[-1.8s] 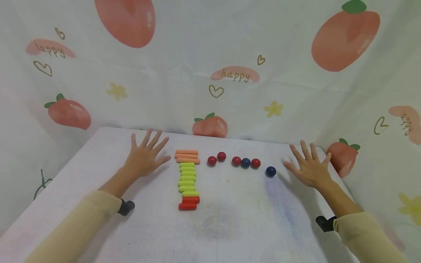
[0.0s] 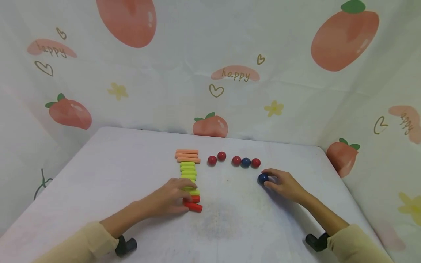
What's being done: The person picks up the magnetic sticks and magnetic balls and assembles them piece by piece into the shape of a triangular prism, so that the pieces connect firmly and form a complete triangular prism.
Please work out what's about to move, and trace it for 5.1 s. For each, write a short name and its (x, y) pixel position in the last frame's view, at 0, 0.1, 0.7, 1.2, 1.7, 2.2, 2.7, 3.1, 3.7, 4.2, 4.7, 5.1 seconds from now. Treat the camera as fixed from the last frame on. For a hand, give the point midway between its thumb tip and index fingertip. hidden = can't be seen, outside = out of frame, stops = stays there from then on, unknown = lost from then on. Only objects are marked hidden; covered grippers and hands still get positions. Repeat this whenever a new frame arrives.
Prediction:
dark blue magnetic ball: (262, 178) (260, 180) (249, 189) (243, 189) (247, 186) (249, 184) (249, 184) (248, 184) (248, 192) (245, 196) stops
red magnetic stick: (193, 207) (199, 205) (221, 192) (230, 190) (235, 185) (237, 182) (237, 182) (237, 182) (237, 185) stops
red magnetic stick: (194, 199) (194, 199) (194, 199) (194, 199) (194, 199) (194, 199) (194, 199) (194, 199) (194, 199) (195, 199) (221, 200) (230, 198)
red magnetic ball: (212, 161) (212, 161) (212, 161) (212, 161) (212, 160) (214, 163) (221, 176) (224, 179) (225, 178) (226, 177) stops
left hand: (189, 208) (193, 207) (217, 193) (226, 191) (214, 162) (214, 164) (221, 177) (224, 180) (192, 195) (193, 203) (220, 203) (228, 200)
right hand: (262, 179) (260, 182) (248, 191) (241, 192) (246, 189) (248, 186) (248, 186) (246, 185) (247, 194) (243, 199) (241, 201) (240, 200)

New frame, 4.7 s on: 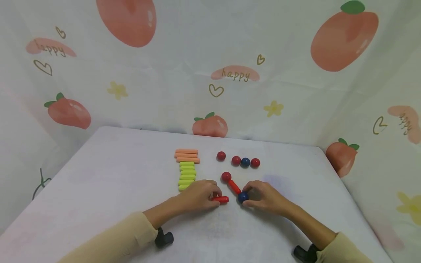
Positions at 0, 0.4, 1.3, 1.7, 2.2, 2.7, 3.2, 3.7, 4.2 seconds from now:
red magnetic stick: (221, 199) (230, 198) stops
red magnetic ball: (221, 156) (221, 156) (221, 156) (221, 156) (221, 156) (221, 156) (221, 156) (219, 160) (207, 174)
short yellow magnetic stick: hidden hidden (193, 193) (192, 193) (217, 181) (220, 183) stops
left hand: (220, 203) (228, 200) (192, 195) (190, 196) (213, 187) (218, 181) (219, 154) (219, 160) (207, 174)

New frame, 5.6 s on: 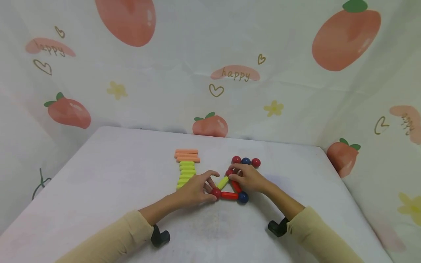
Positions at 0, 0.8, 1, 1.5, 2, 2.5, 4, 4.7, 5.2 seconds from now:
short yellow magnetic stick: (189, 188) (189, 188) (189, 188) (187, 190) (219, 172) (231, 167) stops
short yellow magnetic stick: (182, 183) (182, 183) (182, 183) (182, 183) hidden hidden (208, 181) (219, 187) (219, 187)
left hand: (217, 189) (201, 178) (188, 180) (185, 190) (217, 170) (228, 164) (207, 184) (216, 194) (216, 195)
right hand: (226, 176) (237, 190) (238, 193) (236, 193) (236, 193) (236, 193) (236, 193) (244, 176) (254, 162)

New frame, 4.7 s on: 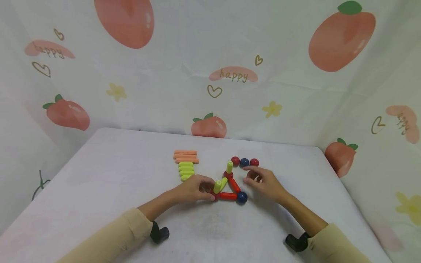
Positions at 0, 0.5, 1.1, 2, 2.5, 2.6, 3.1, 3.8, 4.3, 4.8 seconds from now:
red magnetic ball: (255, 162) (255, 163) (239, 155) (230, 160) stops
dark blue magnetic ball: (245, 162) (245, 162) (245, 162) (244, 163) (246, 158) (248, 154) (228, 167) (220, 179) stops
left hand: (215, 194) (215, 195) (214, 196) (214, 196) (214, 196) (214, 196) (214, 196) (214, 196) (197, 169) (181, 157)
right hand: (242, 176) (253, 162) (237, 155) (242, 158) (244, 159) (245, 155) (227, 168) (230, 186) (236, 195) (236, 195)

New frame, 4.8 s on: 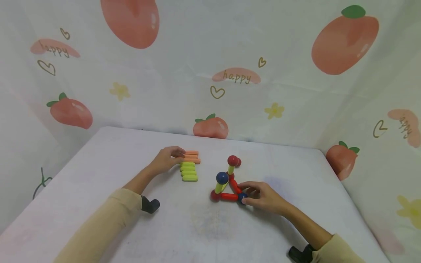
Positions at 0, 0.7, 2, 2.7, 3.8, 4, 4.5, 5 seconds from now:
short yellow magnetic stick: (190, 178) (190, 178) (190, 178) (190, 178) (209, 171) (220, 163) (228, 172) (235, 166)
long orange magnetic stick: (190, 161) (187, 159) (228, 172) stops
left hand: (183, 157) (182, 159) (225, 175) (191, 170) (206, 168) (216, 161) (224, 167) (215, 184)

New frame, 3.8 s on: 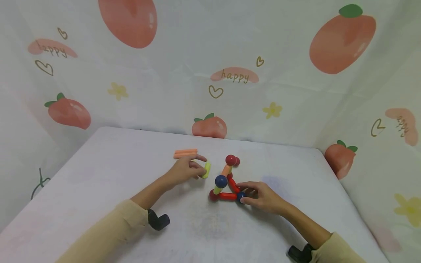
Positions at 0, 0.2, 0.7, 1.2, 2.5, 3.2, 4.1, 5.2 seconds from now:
dark blue magnetic ball: (241, 197) (241, 197) (241, 197) (241, 198) (232, 202) stops
red magnetic ball: (230, 176) (230, 176) (230, 176) (230, 176) (241, 178) stops
short yellow magnetic stick: (207, 170) (217, 162) (226, 171) (233, 165) stops
short yellow magnetic stick: (186, 174) (186, 174) (186, 174) (186, 174) (186, 173) (211, 184) (235, 193) (235, 193)
left hand: (204, 168) (214, 161) (222, 166) (214, 184) (185, 169) (209, 189) (221, 194) (228, 161)
right hand: (236, 195) (236, 195) (236, 195) (236, 195) (239, 179) stops

